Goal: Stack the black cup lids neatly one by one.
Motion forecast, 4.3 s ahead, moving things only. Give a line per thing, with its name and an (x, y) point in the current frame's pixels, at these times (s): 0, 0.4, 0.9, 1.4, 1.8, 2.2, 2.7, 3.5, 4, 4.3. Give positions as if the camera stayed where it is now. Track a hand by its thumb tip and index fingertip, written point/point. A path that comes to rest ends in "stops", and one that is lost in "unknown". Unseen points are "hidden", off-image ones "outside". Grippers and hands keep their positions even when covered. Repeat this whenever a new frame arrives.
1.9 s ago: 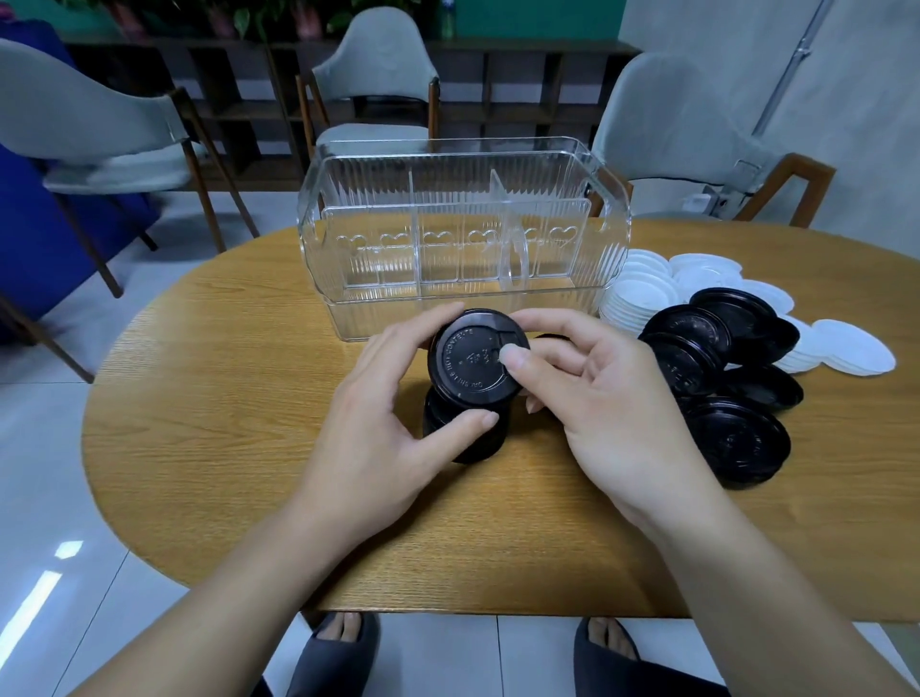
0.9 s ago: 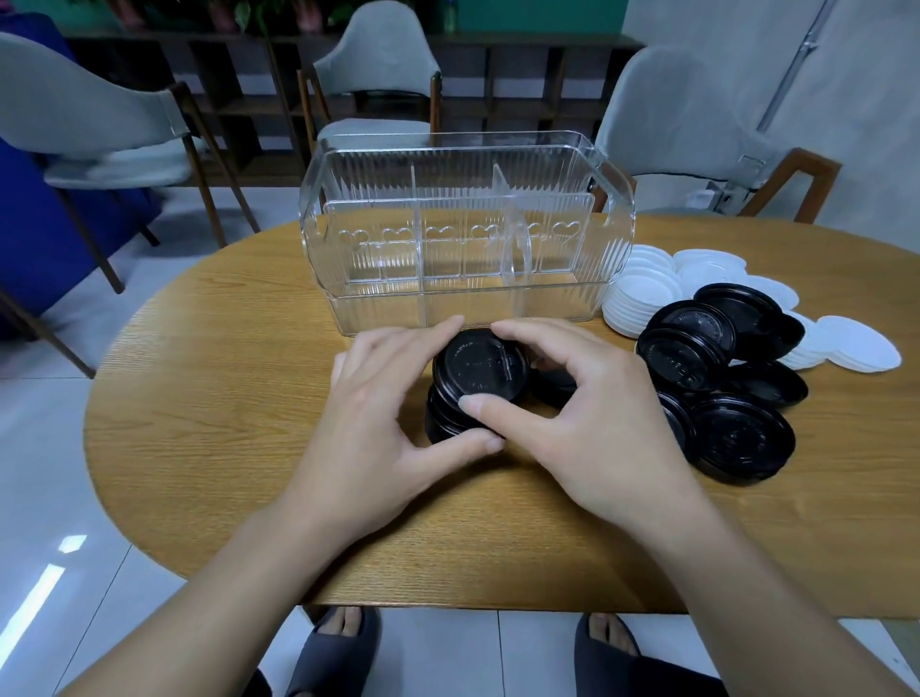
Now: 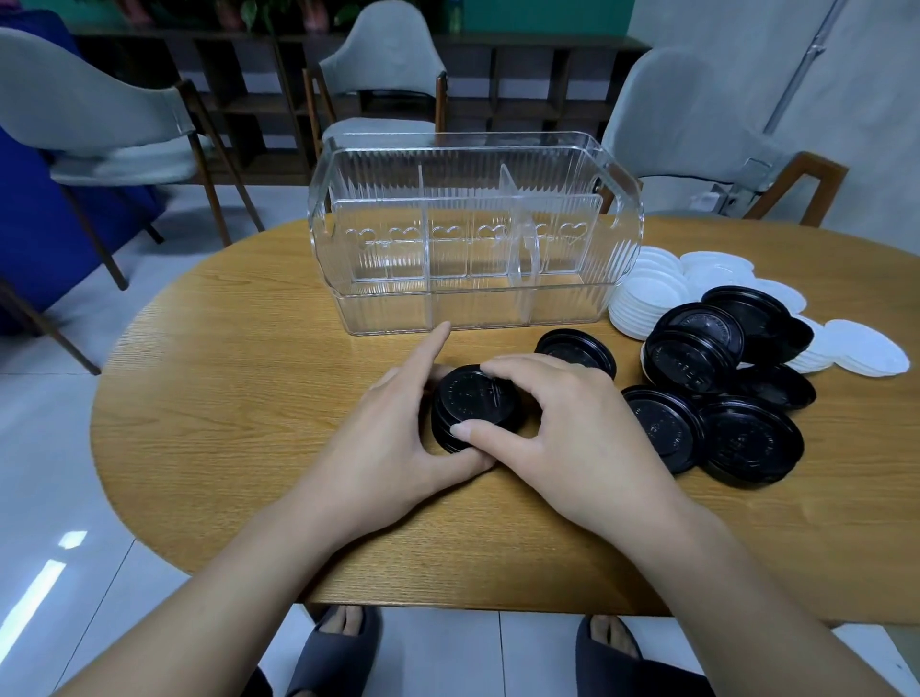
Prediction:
black cup lid: (575, 352) (575, 352) (575, 352) (575, 352) (594, 356) (575, 357) (557, 322) (502, 358) (499, 383) (482, 361)
left hand: (495, 455)/(447, 317) (491, 455)/(451, 322) (490, 456)/(472, 361) (504, 436)/(470, 357) (504, 431)/(470, 355) (503, 433)/(472, 356) (501, 417)/(467, 333) (499, 425)/(469, 323) (507, 443)/(482, 336) (485, 412)/(448, 332)
right hand: (459, 423)/(478, 369) (464, 429)/(488, 332) (463, 426)/(485, 364) (548, 387)/(559, 353) (554, 385)/(569, 389) (561, 391)/(562, 397) (546, 355)/(563, 362) (541, 333)/(522, 310) (505, 345)/(508, 313) (458, 407)/(495, 325)

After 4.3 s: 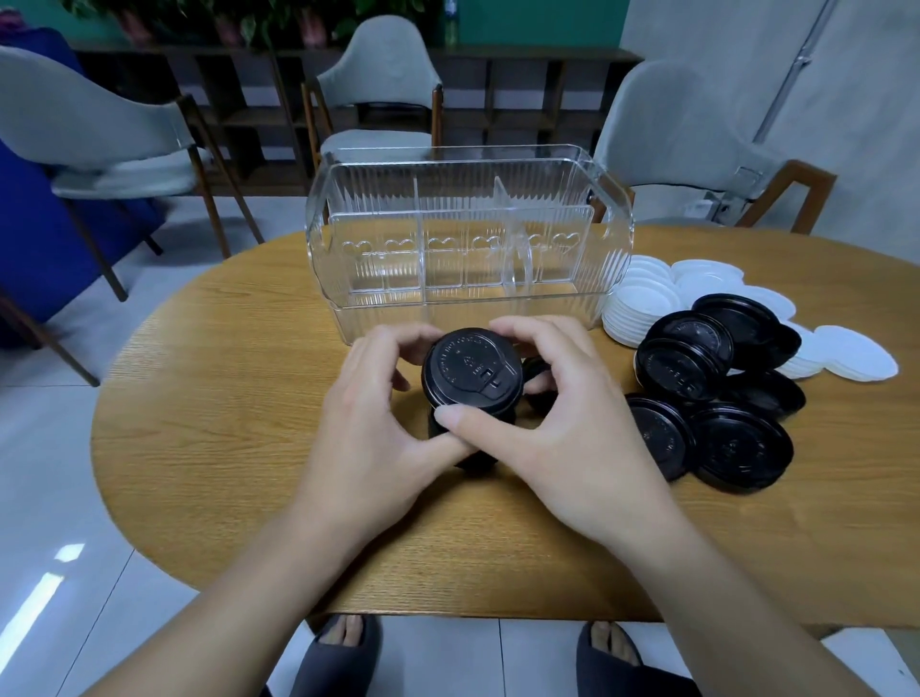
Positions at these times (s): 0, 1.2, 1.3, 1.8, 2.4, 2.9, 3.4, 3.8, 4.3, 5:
black cup lid: (473, 372) (474, 409) (475, 408) (474, 408) (473, 407) (471, 407) (470, 403) (470, 403) (470, 403) hidden
black cup lid: (542, 391) (542, 391) (542, 391) (542, 391) (542, 391) (542, 391) (555, 380) (551, 370) (532, 337) (479, 381)
left hand: (479, 422)/(442, 343) (485, 466)/(446, 332) (486, 467)/(448, 334) (483, 466)/(458, 355) (485, 465)/(462, 368) (486, 470)/(461, 381) (491, 443)/(464, 361) (492, 445)/(465, 363) (493, 437)/(458, 329) (494, 425)/(460, 337)
right hand: (452, 416)/(488, 336) (469, 447)/(488, 349) (469, 447)/(488, 351) (474, 445)/(480, 351) (465, 445)/(483, 353) (474, 445)/(485, 345) (529, 407)/(542, 387) (533, 398)/(559, 406) (542, 348)/(550, 335) (466, 429)/(476, 340)

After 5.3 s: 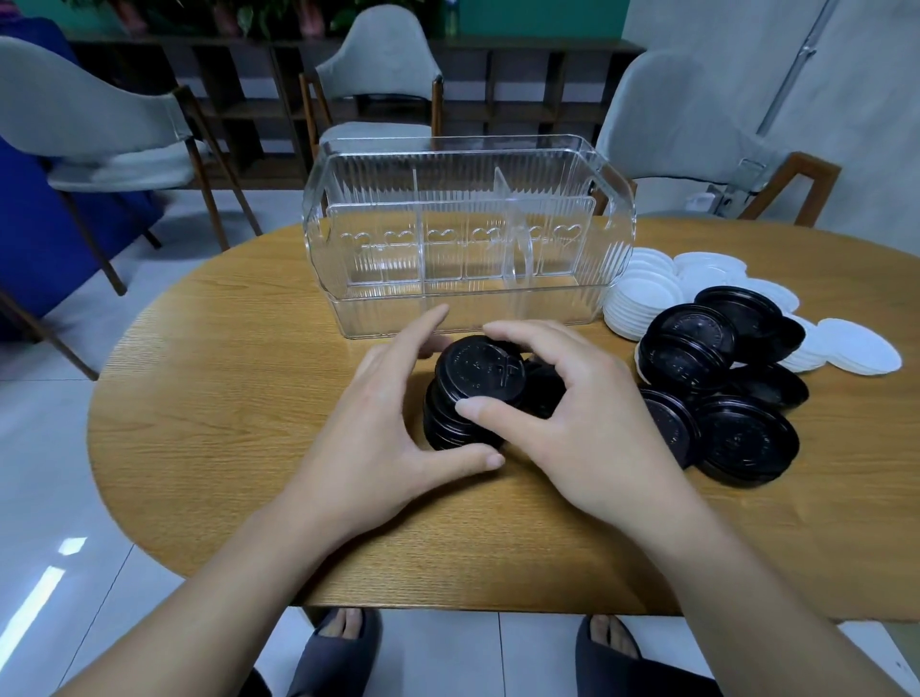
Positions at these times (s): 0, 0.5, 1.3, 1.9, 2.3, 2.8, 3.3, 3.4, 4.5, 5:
black cup lid: (482, 372) (468, 395) (467, 398) (470, 398) (469, 396) (461, 394) stops
black cup lid: (543, 388) (543, 388) (543, 388) (543, 388) (543, 388) (552, 384) (546, 380) (543, 374) (484, 363) (466, 366)
left hand: (501, 465)/(450, 311) (495, 464)/(443, 314) (492, 466)/(445, 329) (497, 461)/(448, 327) (494, 454)/(457, 341) (494, 433)/(457, 347) (493, 432)/(459, 352) (495, 435)/(459, 348) (497, 423)/(468, 313) (490, 408)/(429, 344)
right hand: (471, 403)/(487, 333) (453, 429)/(468, 350) (452, 440)/(471, 350) (456, 439)/(475, 339) (451, 434)/(475, 336) (518, 416)/(533, 384) (528, 405)/(558, 413) (522, 405)/(560, 409) (520, 342)/(505, 317) (437, 409)/(486, 313)

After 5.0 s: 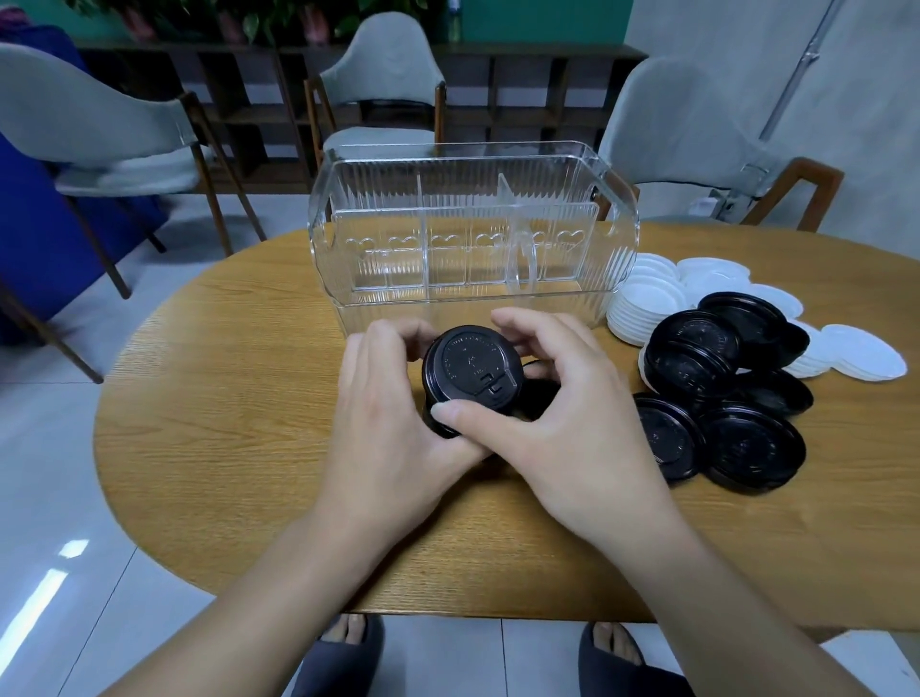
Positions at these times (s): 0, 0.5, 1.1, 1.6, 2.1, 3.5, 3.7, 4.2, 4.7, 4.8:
black cup lid: (473, 374) (489, 366) (471, 397) (473, 400) (472, 400) (457, 401) (457, 401) hidden hidden hidden
black cup lid: (540, 398) (540, 398) (540, 398) (540, 398) (540, 398) (505, 337) (492, 355) (481, 360) (484, 374) (475, 385)
left hand: (494, 414)/(433, 349) (508, 467)/(436, 315) (497, 453)/(440, 317) (489, 461)/(448, 327) (497, 456)/(449, 323) (501, 407)/(455, 277) (496, 402)/(472, 303) (497, 409)/(461, 319) (508, 474)/(448, 317) (509, 471)/(448, 318)
right hand: (442, 415)/(490, 319) (483, 399)/(526, 298) (474, 432)/(481, 334) (492, 433)/(476, 349) (478, 435)/(472, 339) (561, 317)/(529, 338) (555, 326)/(515, 344) (481, 394)/(509, 307) (487, 406)/(495, 333) (473, 424)/(478, 354)

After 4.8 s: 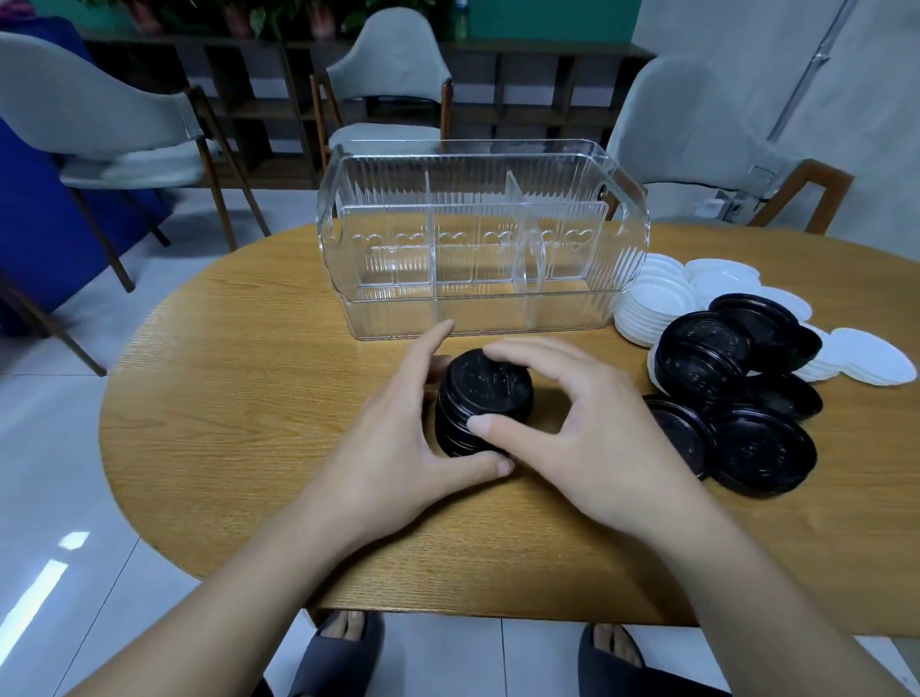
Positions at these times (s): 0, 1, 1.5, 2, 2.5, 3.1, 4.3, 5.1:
black cup lid: (487, 384) (482, 398) (487, 397) (565, 403) (565, 403) (565, 403) (565, 403) hidden
black cup lid: (677, 435) (677, 435) (677, 435) (677, 435) (726, 459) (649, 399) (555, 351) (533, 373)
left hand: (517, 471)/(458, 316) (506, 449)/(453, 321) (512, 450)/(485, 355) (556, 451)/(520, 358) (602, 457)/(564, 362) (575, 447)/(531, 353) (555, 411)/(521, 302) (551, 466)/(493, 314)
right hand: (481, 423)/(487, 352) (464, 422)/(498, 335) (474, 430)/(494, 336) (572, 425)/(581, 367) (624, 486)/(646, 442) (628, 436)/(624, 427) (577, 346)/(574, 304) (533, 395)/(541, 327)

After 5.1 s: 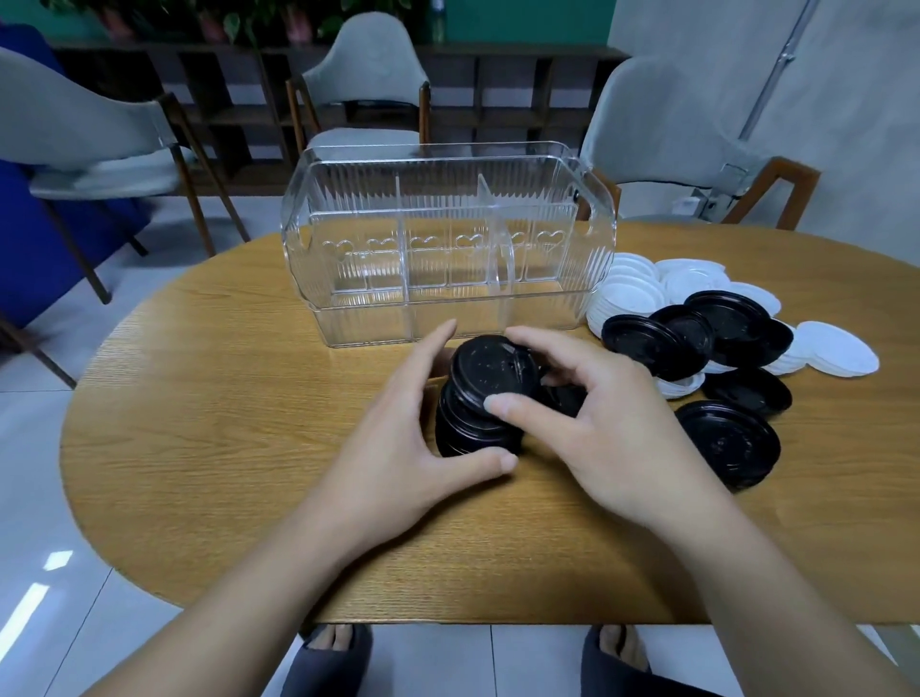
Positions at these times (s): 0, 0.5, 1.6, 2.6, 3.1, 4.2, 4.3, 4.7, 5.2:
black cup lid: (494, 377) (484, 398) (482, 396) (482, 396) (482, 396) hidden hidden hidden hidden
black cup lid: (565, 398) (565, 398) (565, 398) (561, 353) (529, 316) (504, 373) (505, 374) (499, 380) (481, 396)
left hand: (519, 469)/(459, 318) (508, 454)/(458, 319) (503, 456)/(475, 354) (515, 461)/(478, 339) (522, 406)/(467, 301) (494, 423)/(452, 309) (496, 425)/(453, 303) (514, 455)/(476, 346) (506, 459)/(478, 358)
right hand: (497, 399)/(507, 330) (489, 433)/(491, 352) (528, 418)/(543, 351) (547, 384)/(575, 393) (549, 346)/(558, 306) (497, 411)/(515, 323) (500, 413)/(517, 322) (491, 412)/(504, 342) (481, 435)/(487, 354)

